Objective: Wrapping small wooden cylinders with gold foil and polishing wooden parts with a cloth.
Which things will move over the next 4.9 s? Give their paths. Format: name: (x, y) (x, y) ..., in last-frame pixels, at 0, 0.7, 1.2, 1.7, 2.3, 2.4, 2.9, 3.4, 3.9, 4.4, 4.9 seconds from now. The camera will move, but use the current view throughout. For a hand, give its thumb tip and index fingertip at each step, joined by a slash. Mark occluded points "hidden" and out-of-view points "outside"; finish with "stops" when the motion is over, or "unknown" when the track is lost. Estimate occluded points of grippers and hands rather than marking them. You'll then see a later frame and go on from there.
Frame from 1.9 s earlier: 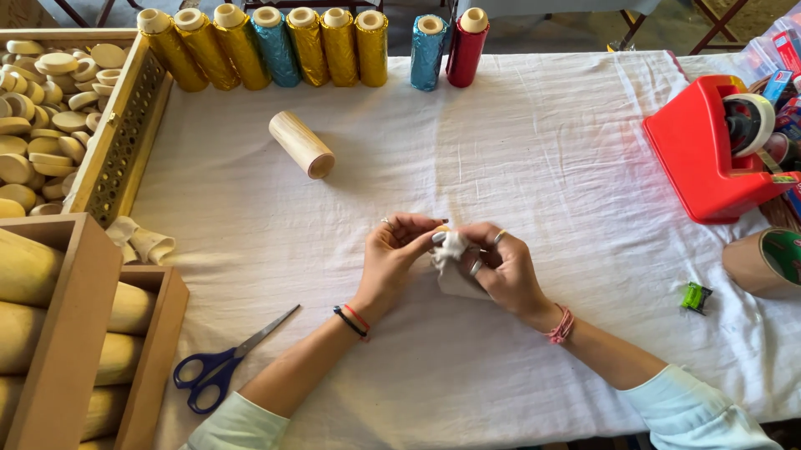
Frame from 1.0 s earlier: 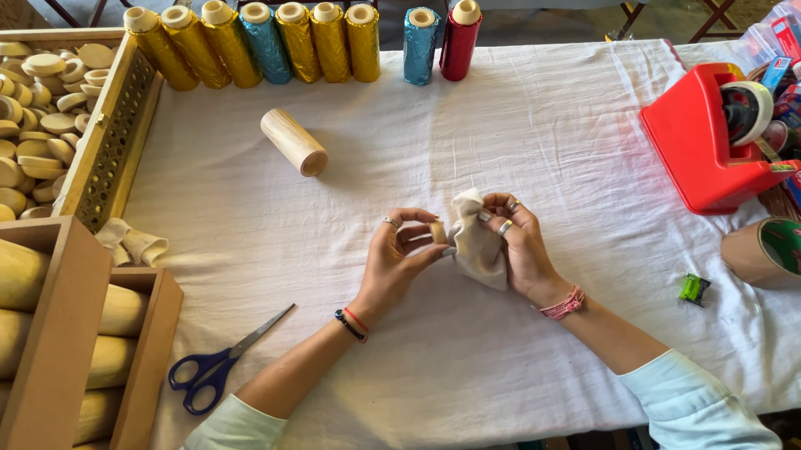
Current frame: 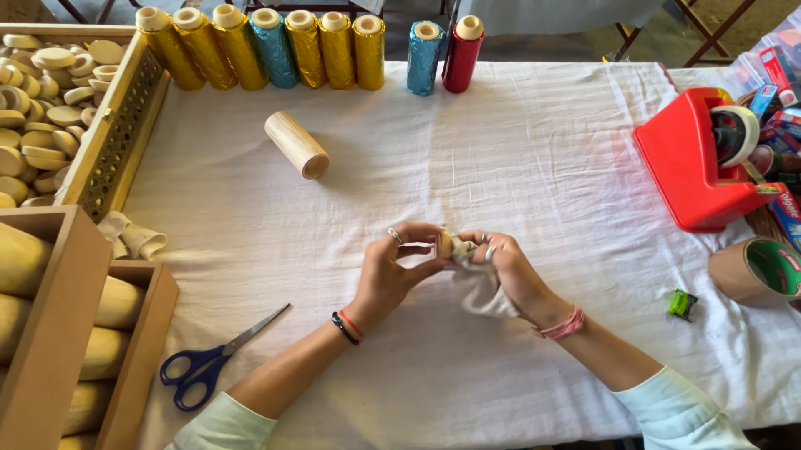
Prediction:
plain wooden cylinder: (297, 145) (301, 145) (342, 134) (442, 219) (448, 230) (439, 234) (432, 233) (445, 226) (447, 233) (440, 220) (451, 223)
small wooden cap: (444, 245) (379, 222) stops
off-white polishing cloth: (478, 283) (481, 280) (482, 269) (492, 200) (419, 222) (468, 194) (463, 202) (420, 221) (457, 226) (464, 202) (437, 214)
left hand: (445, 261)/(438, 229) (337, 149)/(279, 137) (322, 140)/(354, 146) (433, 240)/(439, 213) (435, 263)/(415, 215) (438, 256)/(393, 191) (428, 258)/(392, 190) (427, 260)/(416, 220) (439, 262)/(403, 190) (436, 251)/(421, 209) (440, 257)/(423, 217)
right hand: (472, 253)/(451, 243) (478, 250)/(460, 244) (484, 236)/(467, 230) (496, 235)/(500, 198) (427, 300)/(420, 237) (444, 256)/(440, 207) (438, 268)/(438, 211) (428, 274)/(413, 247) (466, 228)/(455, 200) (465, 246)/(461, 208) (458, 254)/(444, 221)

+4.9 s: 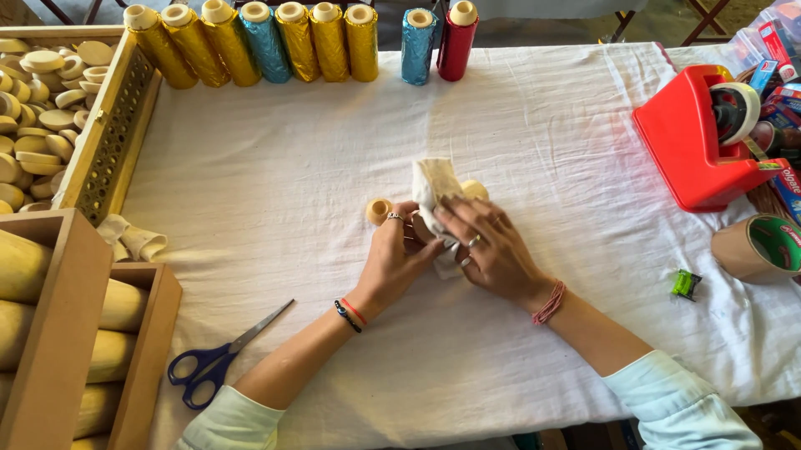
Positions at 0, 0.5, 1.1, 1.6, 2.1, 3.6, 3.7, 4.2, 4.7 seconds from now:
plain wooden cylinder: (451, 209) (443, 199) (447, 203) (443, 205) (441, 203) (438, 237) (439, 237) (448, 234) (441, 229)
off-white polishing cloth: (437, 200) (460, 191) (442, 194) (455, 184) (484, 192) (488, 193) (480, 186) (498, 224) (491, 196)
left hand: (440, 243)/(422, 204) (438, 238)/(415, 186) (435, 238)/(416, 201) (433, 238)/(420, 193) (429, 239)/(419, 195) (458, 258)/(439, 212) (458, 261)/(441, 212) (425, 232)/(422, 219) (406, 219)/(414, 219)
right hand: (459, 240)/(444, 207) (468, 218)/(463, 178) (449, 240)/(442, 205) (455, 227)/(455, 183) (494, 204)/(490, 188) (508, 218)/(498, 204) (469, 251)/(477, 208) (473, 230)/(483, 232) (472, 234)/(479, 236)

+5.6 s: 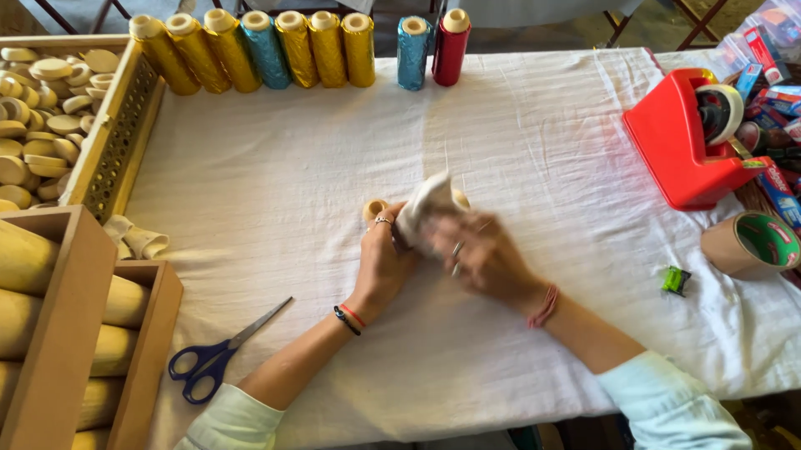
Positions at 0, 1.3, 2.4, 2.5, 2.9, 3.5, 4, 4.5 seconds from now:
off-white polishing cloth: (425, 206) (439, 205) (445, 192) (444, 197) (466, 198) (462, 200) stops
right hand: (447, 253)/(430, 231) (451, 249)/(431, 222) (458, 236)/(446, 202) (454, 243)/(441, 206) (477, 219)/(471, 198) (473, 226)/(463, 193) (463, 229)/(456, 196) (473, 231)/(456, 204)

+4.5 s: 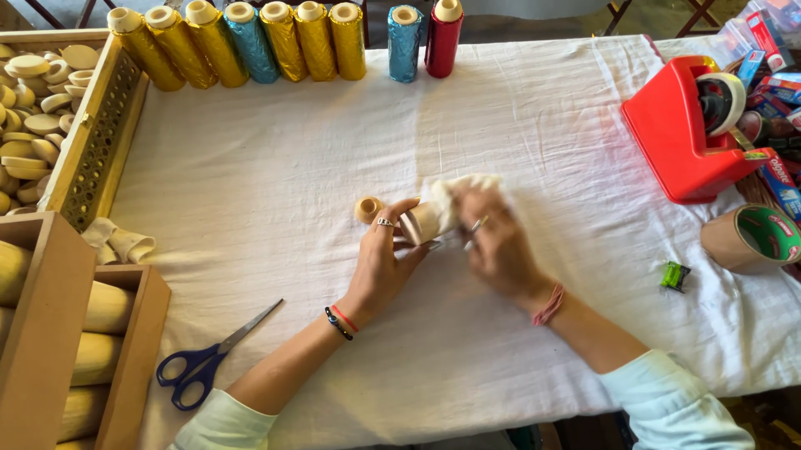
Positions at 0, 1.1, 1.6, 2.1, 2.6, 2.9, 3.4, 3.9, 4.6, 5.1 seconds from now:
plain wooden cylinder: (434, 217) (423, 207) (427, 214) (436, 218) (456, 235) (418, 213) (430, 220) (398, 200) (377, 192) (384, 204)
off-white polishing cloth: (458, 196) (447, 189) (441, 194) (475, 197) (481, 201) (461, 203) (452, 187) (439, 200) (413, 221) (424, 226)
left hand: (426, 246)/(415, 202) (427, 239)/(404, 194) (427, 242)/(407, 187) (417, 235)/(416, 209) (452, 275)/(450, 242) (389, 213)/(389, 211) (427, 258)/(433, 242) (379, 207)/(377, 197) (380, 205)/(364, 181) (409, 227)/(381, 188)
right hand: (471, 223)/(452, 197) (466, 233)/(436, 204) (457, 231)/(427, 207) (480, 218)/(470, 204) (489, 205)/(465, 201) (465, 220)/(456, 216) (462, 191)/(438, 190) (452, 212)/(436, 203) (438, 231)/(424, 215) (431, 220)/(413, 205)

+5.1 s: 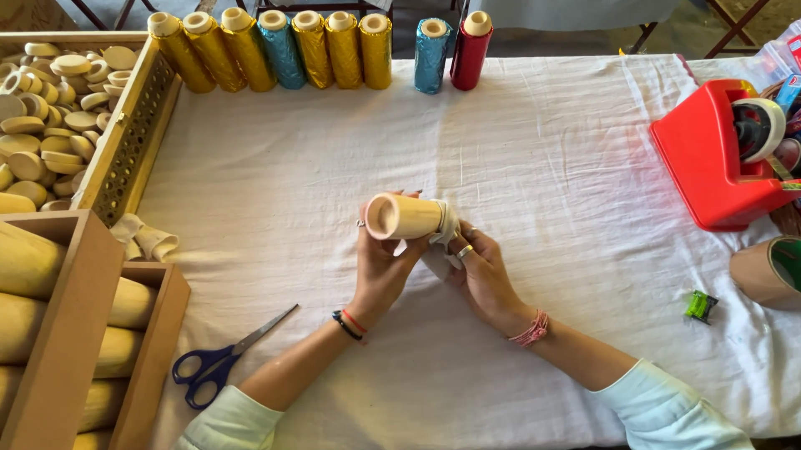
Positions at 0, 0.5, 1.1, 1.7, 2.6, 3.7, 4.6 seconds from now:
plain wooden cylinder: (407, 216) (410, 225) (437, 245) (441, 241) (413, 211) (348, 175) (345, 177)
small wooden cap: (386, 220) (386, 220) (386, 220) (386, 220) (386, 220) (386, 220) (415, 225)
off-white polishing cloth: (444, 240) (446, 238) (458, 213) (451, 227) (462, 222) (465, 216) (419, 236)
left hand: (430, 240)/(405, 200) (433, 240)/(409, 205) (435, 255)/(434, 216) (436, 252)/(432, 208) (396, 221)/(413, 202) (377, 201)/(341, 166) (407, 217)/(425, 204)
right hand: (453, 235)/(435, 219) (461, 230)/(448, 218) (474, 219)/(458, 213) (469, 236)/(451, 217) (483, 212)/(472, 199) (477, 220)/(467, 209) (443, 259)/(425, 242)

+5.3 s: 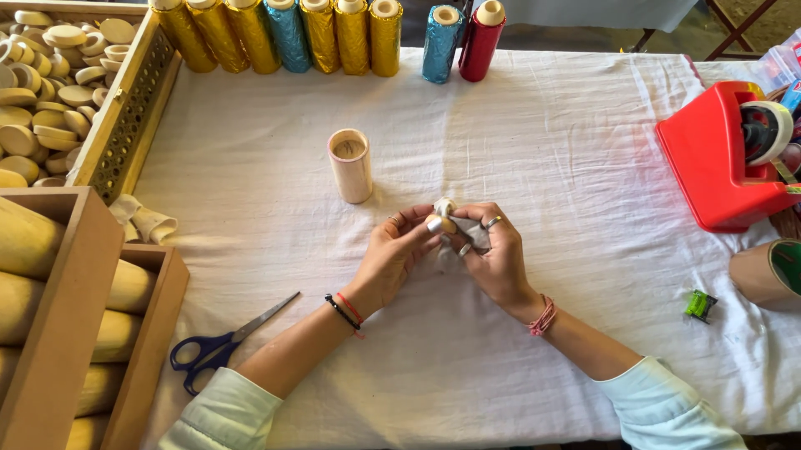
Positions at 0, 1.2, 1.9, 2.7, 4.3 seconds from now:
off-white polishing cloth: (447, 231) (473, 258) (477, 249) (441, 228) (457, 216)
left hand: (428, 221)/(432, 211) (439, 238)/(441, 205) (444, 249)/(447, 218) (415, 210)/(439, 205) (414, 220)/(401, 211)
right hand: (449, 234)/(458, 214) (469, 237)/(452, 226) (468, 243)/(453, 229) (462, 235)/(444, 217) (468, 219)/(461, 207)

